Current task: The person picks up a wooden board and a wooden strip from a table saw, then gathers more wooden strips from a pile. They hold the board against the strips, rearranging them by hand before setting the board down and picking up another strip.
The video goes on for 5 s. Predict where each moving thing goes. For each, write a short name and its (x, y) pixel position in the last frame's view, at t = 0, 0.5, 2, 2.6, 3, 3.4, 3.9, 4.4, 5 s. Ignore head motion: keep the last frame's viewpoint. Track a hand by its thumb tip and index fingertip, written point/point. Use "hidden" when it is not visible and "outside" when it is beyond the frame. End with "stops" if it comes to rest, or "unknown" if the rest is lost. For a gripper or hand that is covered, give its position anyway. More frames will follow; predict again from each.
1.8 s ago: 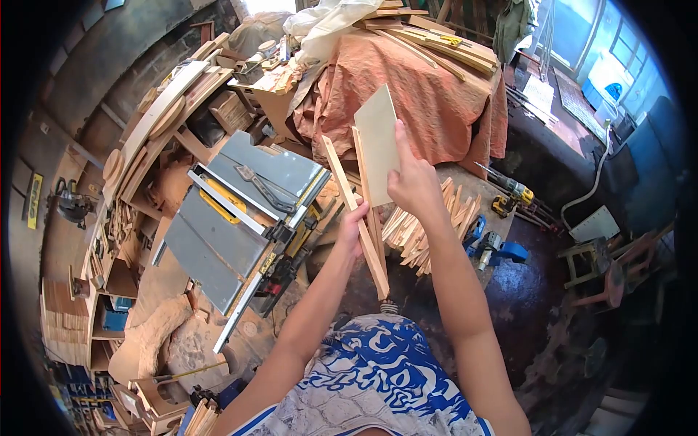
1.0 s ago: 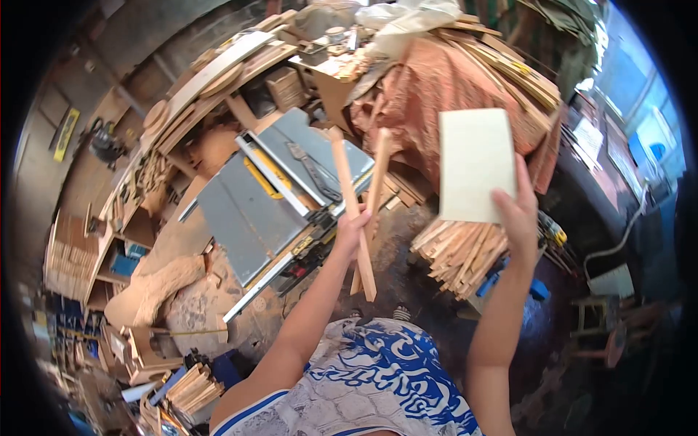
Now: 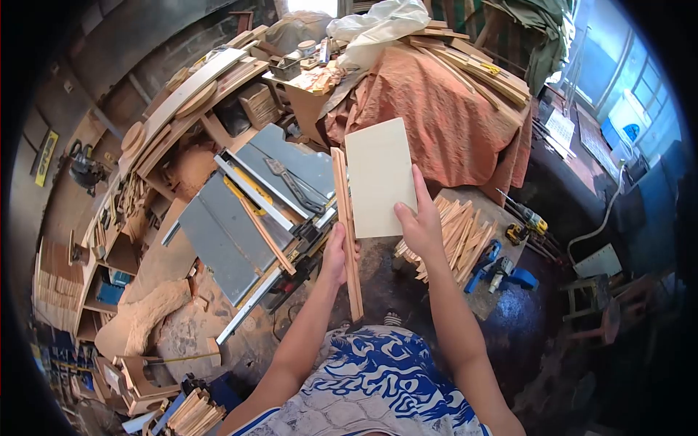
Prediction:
pale rectangular plywood board: (381, 179) (414, 175) (465, 309) (397, 325) (365, 344) (378, 352) (358, 356) (258, 360) (307, 294)
narrow wooden strip: (347, 234) (378, 235) hidden hidden hidden hidden hidden hidden hidden
bunch of wooden strips: hidden hidden hidden (206, 424) (206, 424) (210, 428) (213, 433) (172, 400) (255, 207)
left hand: (335, 220)/(351, 223) (374, 219)/(381, 223) (406, 263)/(403, 266) (206, 422)/(210, 425) (202, 415)/(203, 427) (202, 422)/(206, 435) (208, 430)/(210, 434) (189, 422)/(181, 408) (293, 291)/(296, 278)
right hand: (402, 203)/(417, 164) (430, 203)/(447, 165) (474, 315)/(481, 298) (401, 328)/(397, 313) (373, 351)/(370, 327) (385, 360)/(385, 338) (367, 363)/(367, 342) (278, 374)/(273, 361) (333, 319)/(326, 301)

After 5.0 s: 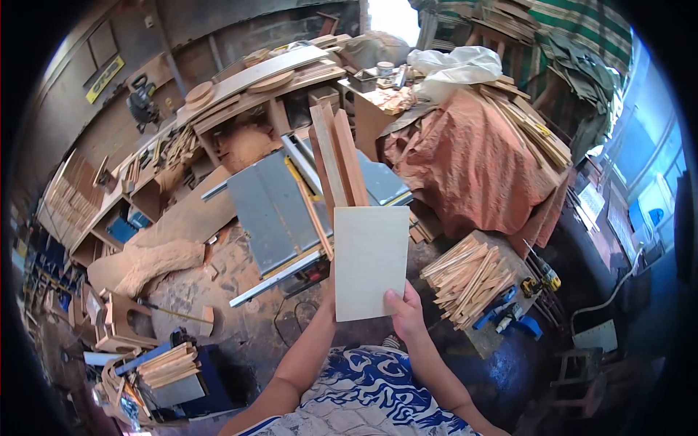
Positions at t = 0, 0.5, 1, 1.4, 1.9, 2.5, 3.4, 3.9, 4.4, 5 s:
pale rectangular plywood board: (371, 262) (461, 261) (455, 296) (493, 281) (511, 240) (510, 268) (501, 271) (468, 245) (471, 243) (462, 273)
bunch of wooden strips: (338, 180) (420, 185) (455, 220) (450, 227) (462, 221) (471, 245) (446, 235) (421, 230) (426, 228) (416, 230)
left hand: (357, 256)/(362, 248) (437, 225)/(440, 215) (460, 248)/(465, 247) (456, 257)/(458, 250) (467, 255)/(466, 242) (478, 271)/(479, 262) (457, 256)/(456, 250) (434, 250)/(435, 245) (439, 249)/(439, 244) (429, 249)/(428, 245)
right hand: (389, 289)/(385, 273) (462, 281)/(450, 275) (449, 310)/(441, 305) (493, 303)/(505, 291) (515, 262)/(533, 246) (512, 286)/(529, 271) (502, 294)/(523, 271) (477, 266)/(494, 238) (478, 263)/(496, 235) (471, 291)/(485, 261)

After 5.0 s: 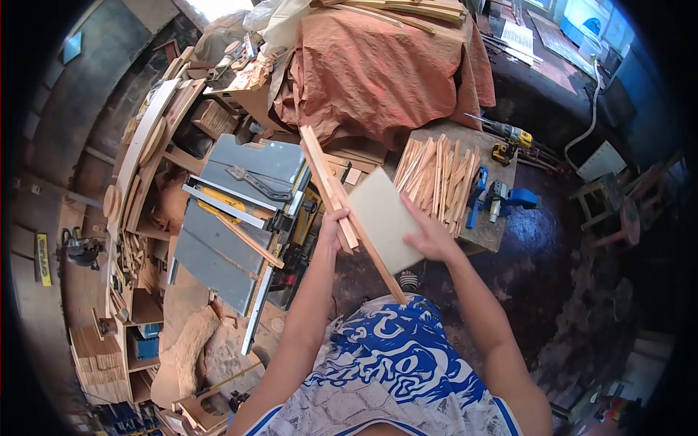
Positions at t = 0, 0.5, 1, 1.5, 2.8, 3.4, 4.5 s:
pale rectangular plywood board: (385, 221) (391, 259) (484, 280) (490, 292) (408, 187) (397, 235) (414, 232)
bunch of wooden strips: (330, 190) (292, 198) (302, 179) (415, 113) (380, 179) (382, 196) (353, 175)
left hand: (347, 207)/(348, 200) (310, 207)/(312, 204) (323, 177)/(322, 176) (428, 124)/(427, 127) (398, 245)/(383, 226) (390, 254)/(368, 228) (359, 205)/(369, 193)
right hand: (408, 235)/(405, 191) (421, 276)/(411, 233) (503, 291)/(495, 255) (500, 307)/(511, 278) (414, 203)/(414, 190) (400, 231)/(394, 219) (424, 246)/(427, 229)

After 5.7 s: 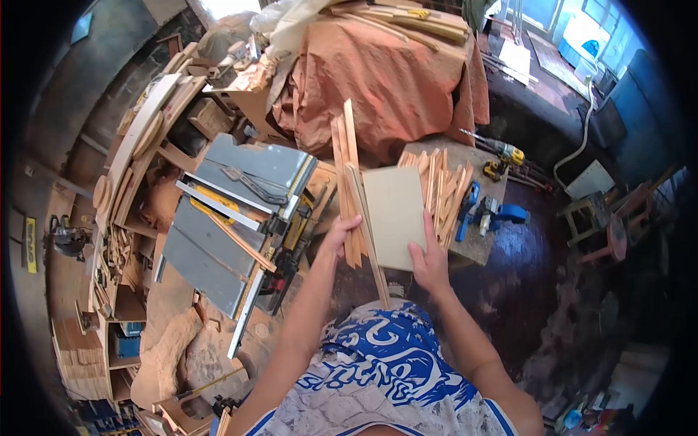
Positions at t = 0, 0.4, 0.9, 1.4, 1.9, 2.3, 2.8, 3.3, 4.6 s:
pale rectangular plywood board: (396, 217) (376, 218) (361, 244) (401, 216) (407, 196) (393, 197) (422, 276) (483, 309) (385, 248)
bunch of wooden strips: (349, 191) (338, 214) (326, 228) (354, 215) (355, 197) (350, 199) (329, 172) (408, 121) (332, 181)
light wooden strip: (369, 234) (359, 258) (354, 270) (368, 261) (371, 242) (365, 240) (358, 213) (433, 158) (440, 176)
left hand: (360, 214)/(364, 206) (347, 232)/(354, 225) (333, 251)/(342, 242) (363, 233)/(368, 227) (368, 220)/(370, 212) (365, 222)/(366, 212) (344, 180)/(350, 181) (424, 137)/(425, 139) (355, 205)/(361, 201)
right hand: (414, 242)/(429, 207) (394, 242)/(409, 209) (377, 269)/(396, 237) (418, 239)/(430, 207) (428, 220)/(443, 187) (416, 216)/(428, 176) (448, 290)/(449, 251) (498, 322)/(508, 293) (402, 265)/(390, 252)

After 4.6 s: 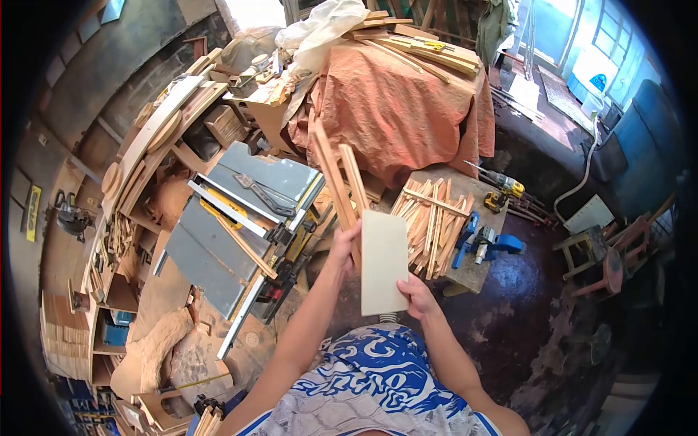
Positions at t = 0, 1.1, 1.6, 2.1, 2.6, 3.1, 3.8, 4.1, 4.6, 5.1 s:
pale rectangular plywood board: (384, 263) (399, 197) (467, 312) (471, 281) (412, 229) (385, 217) (381, 200) (378, 207) (428, 217) (421, 236)
bunch of wooden strips: (341, 196) (352, 196) (364, 162) (418, 170) (365, 202) (342, 226) (338, 244) (344, 245) (388, 249) (385, 245)
reddish grooved wooden strip: hidden hidden hidden hidden hidden (357, 219) (354, 236) (356, 238) (391, 250) (386, 270)
left hand: (360, 220)/(366, 218) (369, 214)/(370, 207) (386, 173)/(379, 175) (428, 181)/(429, 181) (379, 217)/(379, 217) (354, 243)/(356, 238) (352, 254)/(354, 250) (360, 248)/(361, 243) (399, 252)/(402, 246) (396, 250)/(395, 240)
right hand: (398, 279)/(388, 267) (421, 218)/(432, 181) (482, 325)/(487, 296) (482, 299)/(494, 274) (431, 246)/(444, 215) (404, 231)/(415, 198) (395, 214)/(408, 181) (395, 216)/(405, 183) (439, 230)/(451, 197) (434, 255)/(447, 219)

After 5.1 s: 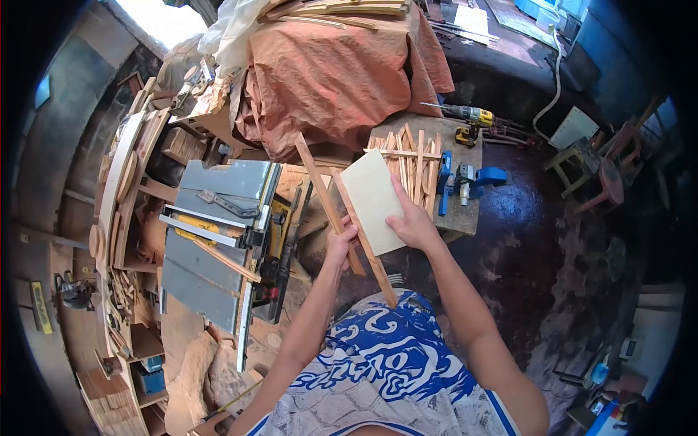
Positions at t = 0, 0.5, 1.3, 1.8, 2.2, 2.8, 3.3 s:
pale rectangular plywood board: (373, 203) (370, 177) (323, 252) (247, 194) (269, 177) (380, 271) (451, 262)
bunch of wooden strips: (345, 220) (303, 237) (194, 266) (265, 234) (276, 227) (292, 196) hidden
reddish grooved wooden strip: (364, 240) (341, 244) (216, 277) stops
left hand: (357, 222)/(355, 211) (316, 242)/(311, 230) (204, 262)/(213, 266) (270, 256)/(278, 245) (280, 249)/(286, 235) (293, 198)/(299, 193) (381, 178)/(373, 166)
right hand: (393, 219)/(397, 175) (393, 187)/(387, 141) (342, 263)/(342, 218) (270, 203)/(266, 153) (290, 185)/(293, 135) (404, 270)/(393, 231) (461, 269)/(471, 248)

